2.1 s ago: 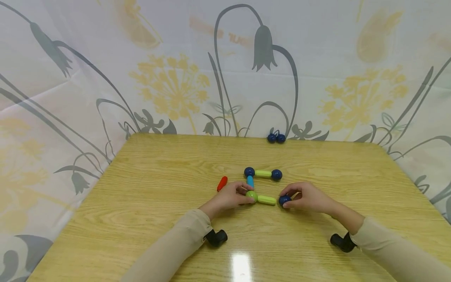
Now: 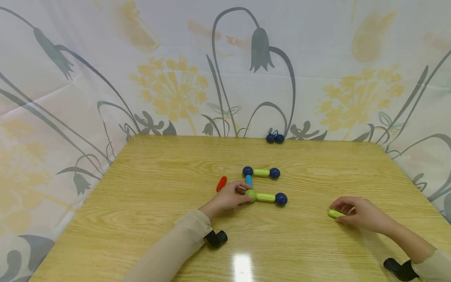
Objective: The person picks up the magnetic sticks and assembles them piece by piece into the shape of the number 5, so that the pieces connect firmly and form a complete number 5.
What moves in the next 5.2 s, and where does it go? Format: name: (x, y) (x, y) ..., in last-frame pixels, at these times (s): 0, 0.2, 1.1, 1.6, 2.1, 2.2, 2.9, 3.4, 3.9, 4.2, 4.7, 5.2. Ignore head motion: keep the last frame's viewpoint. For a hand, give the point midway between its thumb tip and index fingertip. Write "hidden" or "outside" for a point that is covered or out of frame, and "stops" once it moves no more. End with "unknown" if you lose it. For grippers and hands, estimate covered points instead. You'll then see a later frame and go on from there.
lime green magnetic stick: (338, 215) (329, 214) (296, 218) (283, 214) stops
dark blue magnetic ball: (280, 139) (280, 139) (280, 139) (280, 139) (280, 139) (280, 139) (280, 139) (280, 144) (287, 165) (290, 175) (288, 215) (287, 230)
right hand: (332, 214) (325, 213) (292, 204) (283, 199) (288, 184) (287, 179) (282, 146) (281, 145) (285, 163) (288, 174) (287, 214) (285, 234)

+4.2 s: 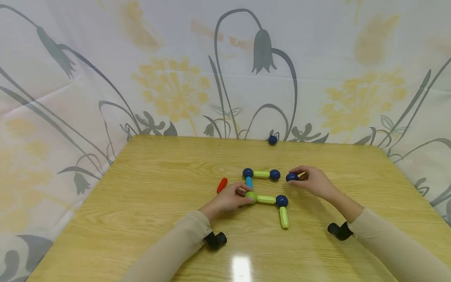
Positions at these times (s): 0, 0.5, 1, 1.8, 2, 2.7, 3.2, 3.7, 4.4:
dark blue magnetic ball: (292, 178) (289, 217) (289, 233) stops
red magnetic stick: (222, 186) (222, 186) (222, 186) (223, 185) (228, 190) (264, 226) (274, 234) stops
left hand: (254, 195) (255, 195) (252, 192) (226, 187) (229, 191) (263, 225) (273, 231) (265, 217) (255, 194)
right hand: (289, 176) (288, 216) (286, 237) (287, 224) stops

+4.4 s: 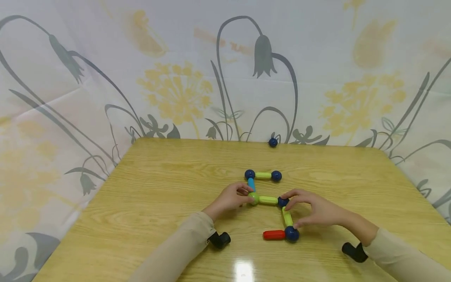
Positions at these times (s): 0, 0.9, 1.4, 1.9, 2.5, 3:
dark blue magnetic ball: (273, 143) (273, 143) (272, 142) (276, 156) (281, 178) hidden
right hand: (289, 215) (280, 158) (275, 145) (277, 156) (279, 182) unknown

